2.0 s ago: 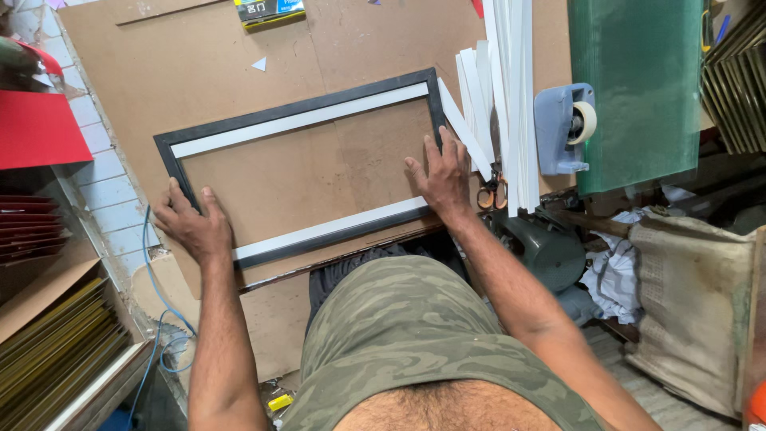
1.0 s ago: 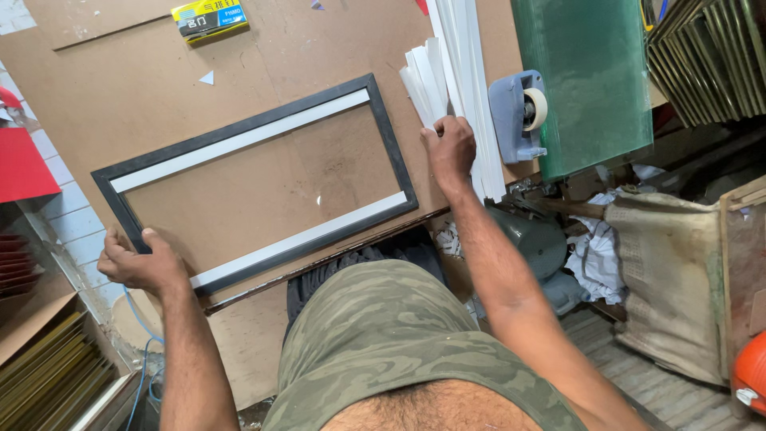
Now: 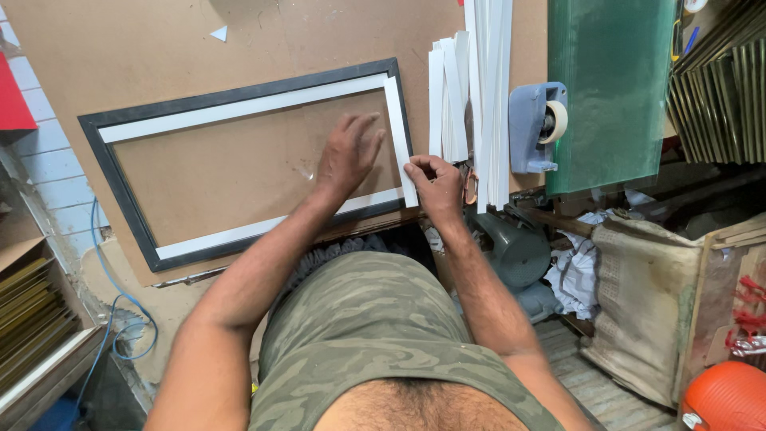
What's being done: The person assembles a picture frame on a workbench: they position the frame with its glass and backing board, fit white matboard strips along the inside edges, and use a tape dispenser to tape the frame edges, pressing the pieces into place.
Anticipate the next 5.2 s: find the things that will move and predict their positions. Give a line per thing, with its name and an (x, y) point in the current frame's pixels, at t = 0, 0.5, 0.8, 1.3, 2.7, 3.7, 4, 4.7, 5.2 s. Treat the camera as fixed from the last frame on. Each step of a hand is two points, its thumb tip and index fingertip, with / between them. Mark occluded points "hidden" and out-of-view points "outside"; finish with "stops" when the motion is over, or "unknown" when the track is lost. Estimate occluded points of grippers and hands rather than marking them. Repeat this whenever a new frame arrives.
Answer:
left hand: (379, 136)/(373, 117) (363, 124)/(352, 92) (374, 142)/(372, 110) (392, 168)/(398, 139) (387, 192)/(392, 141) (389, 192)/(392, 138) (387, 192)/(390, 139) (391, 172)/(390, 140) (392, 170)/(387, 141)
right hand: (407, 166)/(410, 161) (398, 157)/(410, 157) (398, 158)/(411, 160) (558, 155)/(567, 154) (483, 200)/(477, 197) (399, 191)/(412, 180) (403, 210)/(424, 200) (555, 128)/(568, 121) (545, 160)/(565, 109)

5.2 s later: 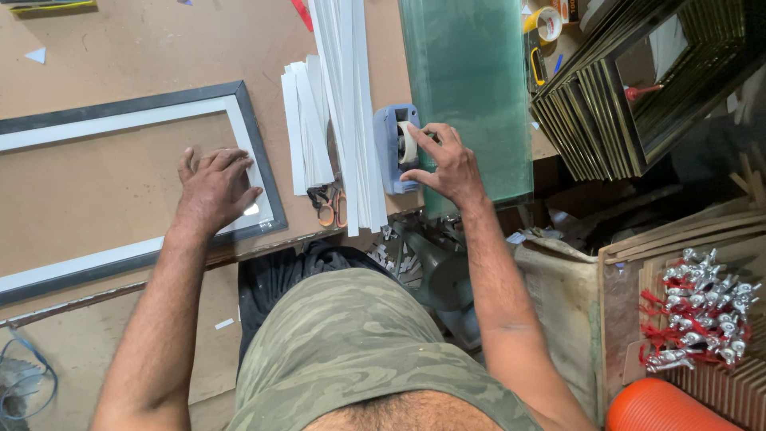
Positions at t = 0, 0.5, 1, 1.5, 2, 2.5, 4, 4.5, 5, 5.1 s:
left hand: (256, 194)/(249, 164) (256, 193)/(248, 163) (257, 193)/(248, 163) (258, 191)/(248, 163) (256, 190)/(248, 163) (261, 183)/(251, 166) (229, 129)/(203, 114) stops
right hand: (404, 180)/(411, 130) (411, 165)/(411, 159) (416, 204)/(414, 196) (415, 186)/(409, 195) (408, 191)/(404, 198) (391, 208)/(396, 214) (223, 100)/(225, 96) (221, 105)/(226, 99) (241, 117)/(242, 106) (241, 130)/(240, 113)

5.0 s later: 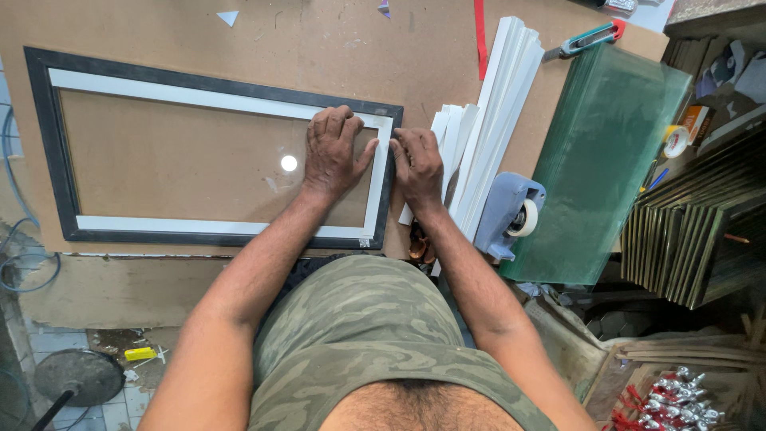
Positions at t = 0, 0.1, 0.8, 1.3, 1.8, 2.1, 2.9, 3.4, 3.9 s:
left hand: (375, 143)/(359, 124) (374, 143)/(359, 124) (376, 146)/(360, 124) (378, 147)/(359, 125) (379, 154)/(363, 125) (371, 238)/(370, 226) (363, 243)/(368, 221) (363, 241)/(368, 214) (365, 229)/(373, 215)
right hand: (393, 141)/(399, 131) (387, 151)/(392, 135) (388, 146)/(380, 124) (394, 135)/(382, 106) (455, 203)/(474, 183) (509, 259)/(529, 254) (508, 251)/(500, 254) (503, 252)/(505, 252) (458, 251)/(461, 247)

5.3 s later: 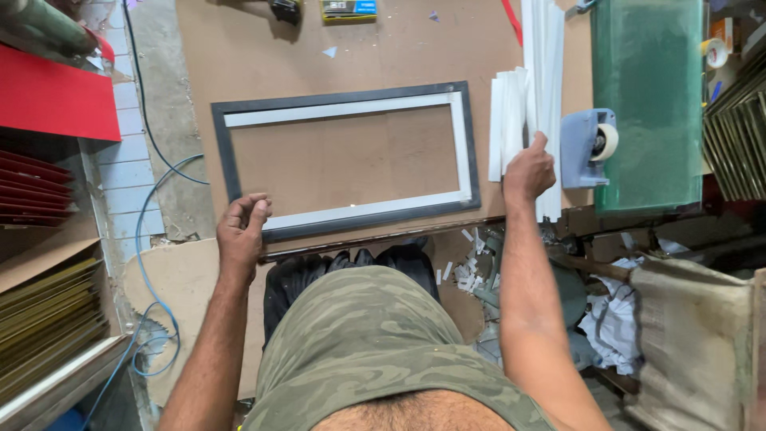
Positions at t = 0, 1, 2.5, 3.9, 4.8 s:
short white matboard strip: hidden (250, 171) (257, 173) (250, 171) (225, 173)
left hand: (263, 205)/(264, 199) (232, 201)/(231, 187) (265, 223)/(257, 180) (256, 228)/(249, 179) (266, 232)/(206, 207)
right hand: (530, 146)/(544, 128) (250, 205)/(268, 175) (271, 223)/(273, 218) (348, 216)/(367, 211) (606, 176)/(599, 176)

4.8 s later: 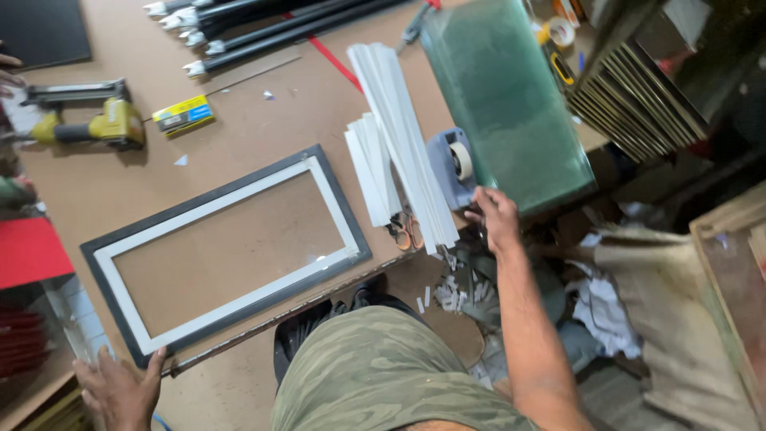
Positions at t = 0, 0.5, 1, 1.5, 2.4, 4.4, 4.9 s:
short white matboard strip: (124, 300) (124, 300) (128, 294) (144, 285) (157, 285) hidden hidden
left hand: (166, 347)/(95, 344) (168, 323)/(117, 310) (149, 275)/(112, 268) (166, 269)/(111, 261) (174, 271)/(125, 261) unknown
right hand: (479, 189)/(475, 190) (471, 202)/(474, 203) (448, 221)/(461, 225) (158, 241)/(163, 239) (94, 256)/(69, 233) (717, 123)/(751, 102) (739, 90)/(742, 88)

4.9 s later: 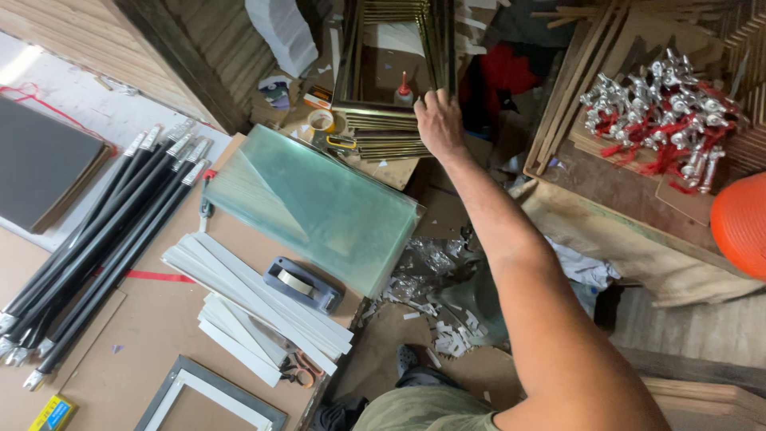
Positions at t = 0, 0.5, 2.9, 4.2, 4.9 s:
black frame with gold trim: (395, 42) (180, 96) outside outside outside
clear glass pane: (314, 210) (314, 210) (346, 204) outside outside
right hand: (418, 99)/(419, 96) outside (403, 243)/(405, 246) (235, 415)/(225, 396) (240, 410)/(225, 394)

